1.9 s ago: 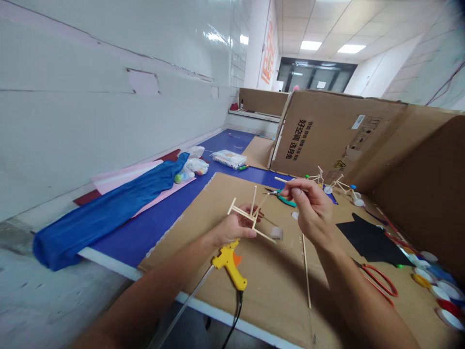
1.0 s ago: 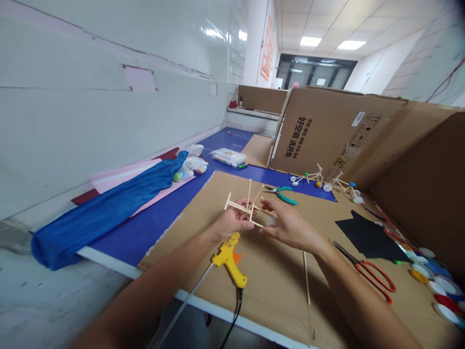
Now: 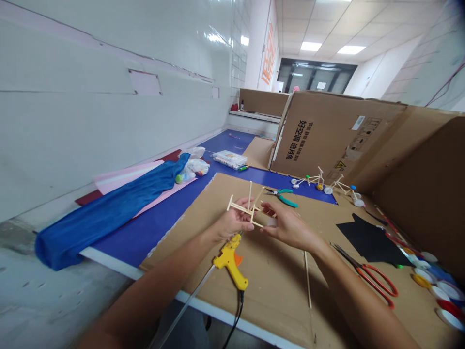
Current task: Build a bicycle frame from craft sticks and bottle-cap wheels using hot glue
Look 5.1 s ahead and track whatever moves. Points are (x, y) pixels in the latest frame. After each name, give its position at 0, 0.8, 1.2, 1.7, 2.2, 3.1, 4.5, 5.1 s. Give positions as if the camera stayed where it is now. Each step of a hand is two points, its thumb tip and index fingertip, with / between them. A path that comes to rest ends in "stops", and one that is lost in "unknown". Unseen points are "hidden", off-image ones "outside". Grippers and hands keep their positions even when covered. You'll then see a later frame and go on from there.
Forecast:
wooden stick bicycle frame with white cap wheel: (251, 213) (258, 202) (256, 204) (258, 207) (262, 208) (254, 216) stops
left hand: (255, 229)/(255, 199) (238, 203)/(241, 191) (232, 192)/(236, 192) (236, 195)/(239, 198) (240, 200)/(239, 200) (240, 212)/(242, 207) stops
right hand: (262, 229)/(259, 207) (265, 219)/(265, 200) (264, 220)/(264, 202) (266, 220)/(265, 204) (270, 221)/(270, 206) (263, 228)/(262, 211) (263, 226)/(263, 208) (264, 225)/(264, 207)

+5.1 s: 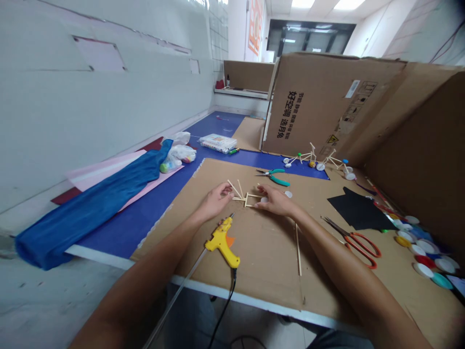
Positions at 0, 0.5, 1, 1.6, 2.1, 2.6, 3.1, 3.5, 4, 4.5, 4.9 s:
short wooden stick: (256, 188) (255, 188) (257, 187) (255, 185) (256, 180) hidden hidden hidden hidden hidden (243, 164)
right hand: (255, 206)/(255, 188) (255, 203)/(256, 188) (257, 200)/(257, 186) (255, 204)/(252, 189) (257, 185)/(254, 186) (233, 191)/(235, 194) (233, 194)/(234, 195) (231, 195)/(233, 195) (234, 193)/(234, 194) (233, 194)/(235, 196) (242, 171)/(244, 171)

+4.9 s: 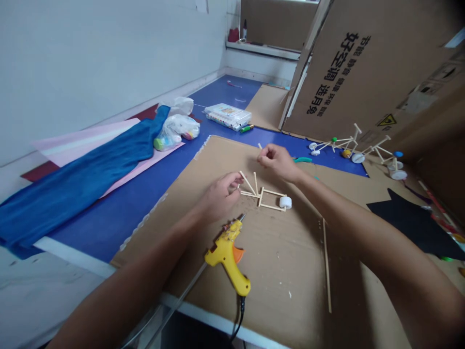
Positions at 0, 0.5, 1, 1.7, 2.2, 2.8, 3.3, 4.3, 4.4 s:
short wooden stick: (262, 149) (280, 322) outside (274, 279) (277, 255) (295, 217) (274, 178) (247, 171) (247, 171)
left hand: (236, 191)/(245, 180) (239, 191)/(246, 184) (242, 190)/(247, 183) (248, 194)/(244, 186) (249, 197)/(247, 189) (247, 194)/(246, 185) (243, 191)/(246, 185) stops
right hand: (259, 158)/(262, 159) outside outside (285, 291)/(283, 285) (287, 267)/(282, 259) (305, 220)/(300, 222) (290, 184)/(285, 183) (261, 171)/(258, 169) (262, 171)/(259, 170)

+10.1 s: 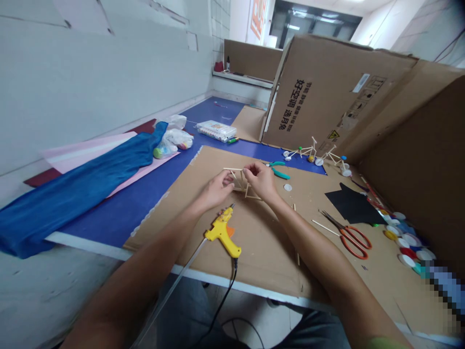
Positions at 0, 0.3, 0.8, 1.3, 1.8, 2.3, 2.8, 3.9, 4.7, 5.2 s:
short wooden stick: (233, 169) (234, 168) (234, 168) (235, 168) (236, 167) (249, 155) (251, 156) (240, 168) (232, 166) (236, 164)
left hand: (232, 185)/(235, 175) (232, 184)/(235, 175) (231, 183)/(234, 176) (231, 175)/(235, 174) (228, 179)/(230, 168) (232, 190)/(233, 184) (234, 190)/(233, 191) (234, 168)/(234, 167) (230, 168)/(231, 171) (232, 165)/(236, 166)
right hand: (245, 169)/(245, 173) (246, 169)/(245, 173) (245, 170)/(244, 172) (245, 170)/(244, 172) (247, 166)/(247, 168) (261, 156)/(261, 158) (264, 155)/(264, 157) (250, 167)/(251, 167) (229, 214)/(235, 203) (230, 246)/(229, 232)

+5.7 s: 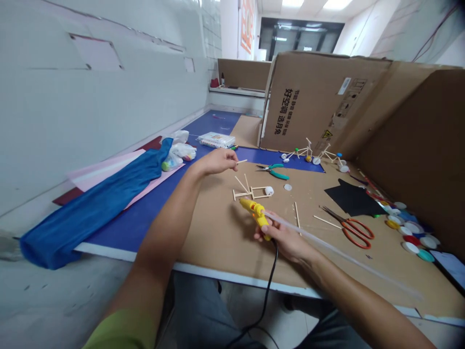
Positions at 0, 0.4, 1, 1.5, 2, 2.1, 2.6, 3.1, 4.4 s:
short wooden stick: (240, 162) (240, 167) (241, 167) (243, 170) (242, 170) (242, 170) (241, 167) (239, 170) (244, 175)
yellow hot glue gun: (258, 213) (260, 207) (271, 182) (269, 177) (258, 187) (254, 192) (251, 194) (270, 171) (268, 163)
left hand: (235, 165)/(237, 167) (238, 169)/(236, 172) (240, 169)/(239, 171) (241, 171)/(237, 174) (240, 171)/(239, 173) (240, 172)/(239, 174) (239, 169)/(238, 171) (231, 175)/(233, 174) (234, 177)/(233, 178)
right hand: (260, 227)/(257, 216) (261, 228)/(258, 217) (261, 191)/(263, 196) (259, 187)/(260, 187) (257, 197)/(259, 198) (254, 202)/(256, 202) (254, 205)/(255, 204) (260, 181)/(263, 179) (254, 170)/(256, 172)

